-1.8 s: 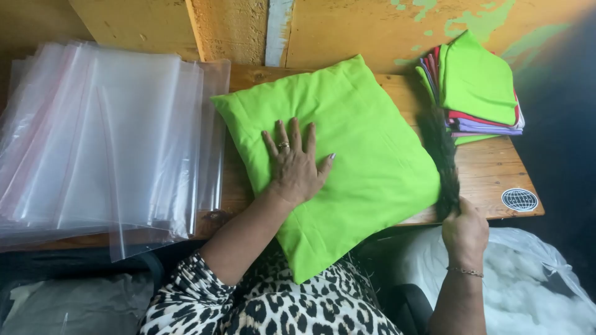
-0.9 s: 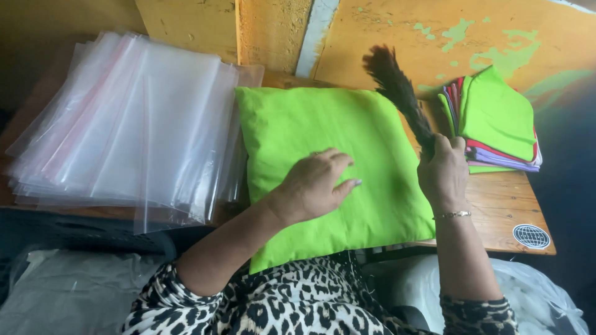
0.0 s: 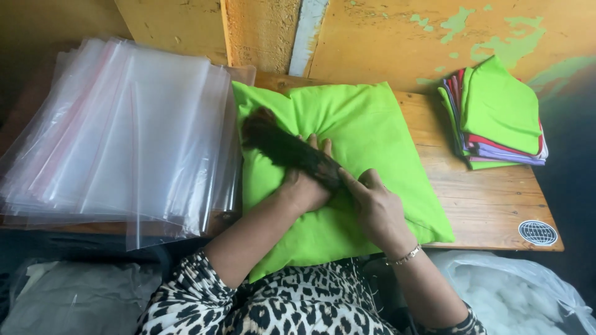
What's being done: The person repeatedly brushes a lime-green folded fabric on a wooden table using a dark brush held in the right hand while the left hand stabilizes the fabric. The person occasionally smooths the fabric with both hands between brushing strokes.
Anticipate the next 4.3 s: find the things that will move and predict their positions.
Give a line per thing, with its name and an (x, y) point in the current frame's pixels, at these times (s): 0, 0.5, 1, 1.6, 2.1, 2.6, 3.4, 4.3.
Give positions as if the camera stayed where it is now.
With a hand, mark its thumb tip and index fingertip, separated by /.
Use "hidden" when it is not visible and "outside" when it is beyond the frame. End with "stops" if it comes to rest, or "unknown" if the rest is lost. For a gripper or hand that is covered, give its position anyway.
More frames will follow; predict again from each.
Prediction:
dark feather brush: (307, 160) (420, 130) (430, 150) (445, 178) (414, 167) (423, 172) (440, 175) (391, 155)
left hand: (350, 173)/(334, 144) (349, 173)/(328, 139) (353, 184)/(328, 142) (345, 172)/(356, 139) (371, 218)/(366, 186) (370, 220)/(373, 182) (371, 217)/(370, 181) (372, 221)/(364, 156)
right hand: (360, 193)/(339, 173) (436, 171)/(437, 155) (435, 176)/(434, 171) (466, 233)/(469, 220) (441, 208)/(441, 195) (456, 210)/(453, 201) (455, 212)/(456, 196) (426, 189)/(426, 173)

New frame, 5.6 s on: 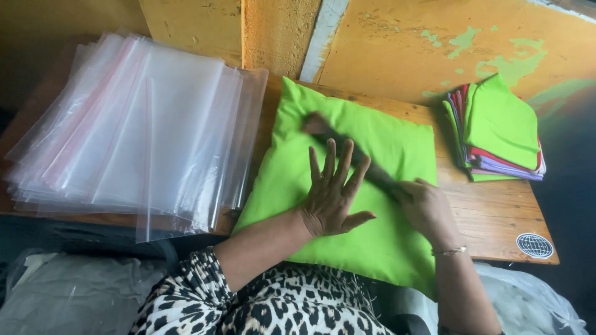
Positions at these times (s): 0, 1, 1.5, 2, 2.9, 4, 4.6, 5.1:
dark feather brush: (368, 167) (446, 196) (428, 125) (367, 182) (418, 153) (338, 178) (425, 155) (459, 180)
left hand: (378, 216)/(369, 157) (341, 185)/(326, 155) (353, 175)/(345, 182) (369, 162)/(344, 121) (363, 187)/(349, 153) (361, 194)/(356, 157) (368, 193)/(352, 157) (349, 180)/(348, 155)
right hand: (396, 193)/(394, 185) (452, 233)/(443, 241) (432, 170)/(439, 155) (393, 215)/(380, 192) (442, 196)/(433, 178) (382, 211)/(370, 187) (440, 199)/(440, 183) (463, 217)/(467, 213)

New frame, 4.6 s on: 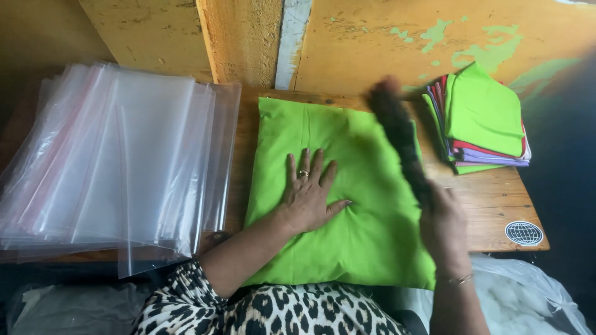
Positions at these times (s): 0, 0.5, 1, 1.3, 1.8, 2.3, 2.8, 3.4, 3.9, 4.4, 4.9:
lime-green cushion: (339, 195) (339, 197) (331, 189) (338, 188) (334, 185) (339, 183) (339, 185) (341, 190) (333, 186) (335, 190) (341, 190)
dark feather brush: (408, 154) (447, 171) (406, 173) (390, 97) (385, 148) (322, 162) (431, 156) (440, 163) (446, 179) stops
left hand: (351, 200)/(334, 164) (332, 187)/(330, 161) (327, 171)/(323, 173) (360, 203)/(361, 204) (354, 188)/(333, 149) (347, 193)/(329, 165) (354, 194)/(332, 162) (342, 203)/(329, 164) (334, 139)/(328, 124) (338, 152)/(332, 131) (340, 160)/(338, 136)
right hand: (426, 197)/(425, 180) (452, 209)/(457, 204) (414, 222)/(426, 199) (414, 135)/(412, 123) (415, 186)/(403, 163) (364, 191)/(340, 175) (442, 173)/(440, 163) (445, 189)/(453, 182) (342, 143)/(353, 127) (341, 151)/(356, 133) (350, 148)/(361, 126)

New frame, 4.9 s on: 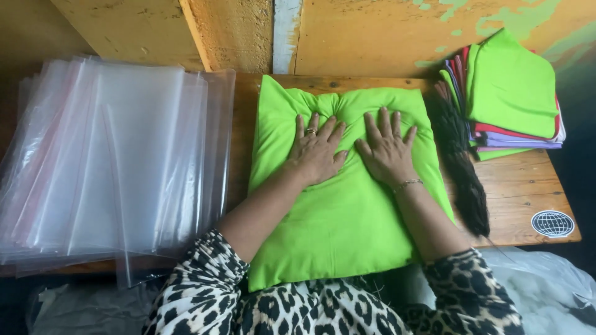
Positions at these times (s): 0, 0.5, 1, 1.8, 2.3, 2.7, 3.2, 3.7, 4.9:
lime-green cushion: (346, 184) (346, 183) (342, 185) (352, 162) (352, 179) (359, 180) (350, 176) (349, 154) (325, 197)
left hand: (344, 152)/(342, 125) (341, 131)/(341, 114) (345, 142)/(335, 114) (323, 166)/(301, 170) (341, 145)/(323, 124) (345, 149)/(331, 123) (339, 146)/(324, 122) (351, 143)/(337, 114) (343, 129)/(332, 107)
right hand: (356, 138)/(367, 113) (358, 143)/(372, 116) (373, 163)/(405, 133) (406, 92)/(418, 46) (332, 160)/(339, 137) (340, 171)/(349, 142) (388, 181)/(398, 155) (382, 149)/(395, 127) (341, 152)/(359, 122)

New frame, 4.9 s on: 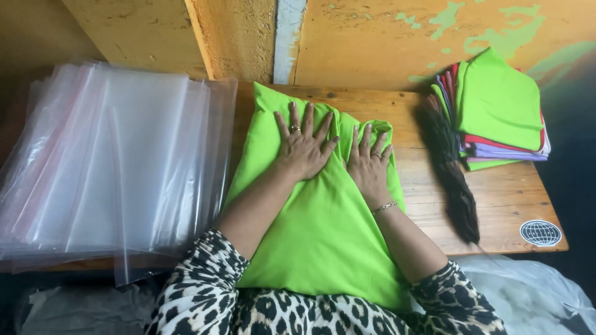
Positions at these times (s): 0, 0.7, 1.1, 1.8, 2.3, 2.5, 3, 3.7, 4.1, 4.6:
lime-green cushion: (321, 200) (328, 207) (347, 185) (343, 185) (343, 186) (343, 186) (342, 189) (342, 188) stops
dark feather brush: (452, 175) (452, 175) (452, 175) (452, 175) (451, 165) (493, 154) (307, 157) (314, 171) (414, 152) (318, 182)
left hand: (339, 133)/(330, 113) (327, 146)/(317, 132) (339, 115)/(337, 93) (357, 178)/(343, 147) (351, 172)/(338, 144) (345, 175)/(337, 141) (326, 185)/(298, 118) (335, 176)/(306, 119) (345, 184)/(330, 129) (370, 217)/(373, 189)
right hand: (337, 157)/(355, 128) (361, 155)/(397, 123) (400, 138)/(433, 107) (365, 196)/(383, 163) (455, 191)/(463, 186) (491, 182)/(484, 186) (334, 202)/(322, 171) (345, 209)/(342, 181) (439, 182)/(427, 162) (351, 169)/(337, 166)

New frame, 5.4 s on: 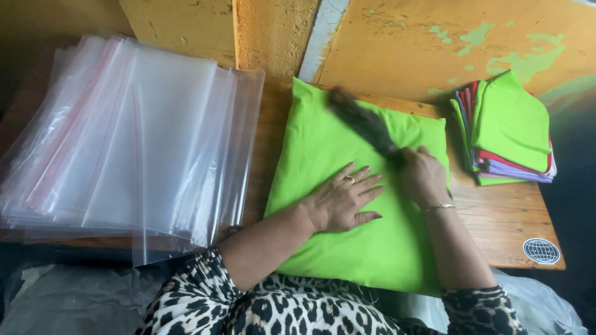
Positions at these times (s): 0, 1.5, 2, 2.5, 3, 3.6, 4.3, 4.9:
lime-green cushion: (359, 188) (363, 191) (365, 192) (362, 190) (357, 189) (353, 186) (352, 195) (349, 181)
dark feather brush: (380, 138) (403, 176) (348, 172) (454, 167) (426, 164) (439, 216) (384, 148) (453, 169)
left hand: (381, 216)/(384, 188) (366, 181)/(348, 141) (362, 181)/(344, 131) (369, 183)/(354, 143) (367, 179)/(349, 138) (358, 173)/(341, 145) (389, 171)/(372, 136) (365, 180)/(347, 145)
right hand: (405, 165)/(402, 159) (413, 224)/(411, 197) (359, 218)/(351, 191) (447, 186)/(450, 178) (428, 190)/(429, 182) (437, 236)/(435, 224) (386, 168)/(394, 167) (441, 192)/(446, 175)

